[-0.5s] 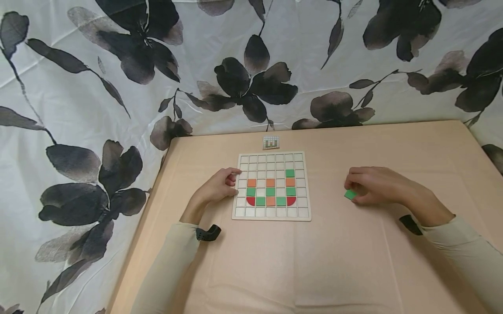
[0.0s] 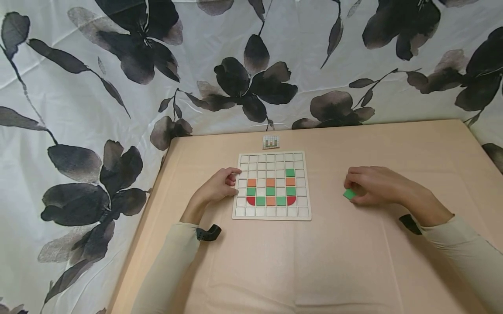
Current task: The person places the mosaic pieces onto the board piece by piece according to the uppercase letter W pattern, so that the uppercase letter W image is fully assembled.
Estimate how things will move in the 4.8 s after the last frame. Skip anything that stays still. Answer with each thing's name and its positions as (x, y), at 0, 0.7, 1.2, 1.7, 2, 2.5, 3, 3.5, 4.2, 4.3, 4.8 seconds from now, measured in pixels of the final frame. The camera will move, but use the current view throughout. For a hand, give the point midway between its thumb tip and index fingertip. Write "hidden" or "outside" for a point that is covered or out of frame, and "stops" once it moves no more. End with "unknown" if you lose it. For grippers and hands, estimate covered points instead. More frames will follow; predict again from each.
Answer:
green square mosaic tile: (350, 194) (348, 191) (342, 186) (334, 182) (328, 180) (319, 176) (308, 174) (297, 174) (283, 174) (281, 174) (271, 176)
right hand: (350, 196) (349, 193) (342, 188) (335, 184) (330, 181) (320, 177) (308, 174) (297, 174) (281, 176) (280, 176) (271, 176)

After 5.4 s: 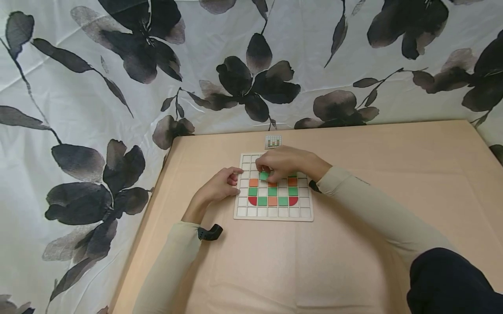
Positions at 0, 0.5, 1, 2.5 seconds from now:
green square mosaic tile: (264, 176) (258, 173) (255, 173) (254, 175)

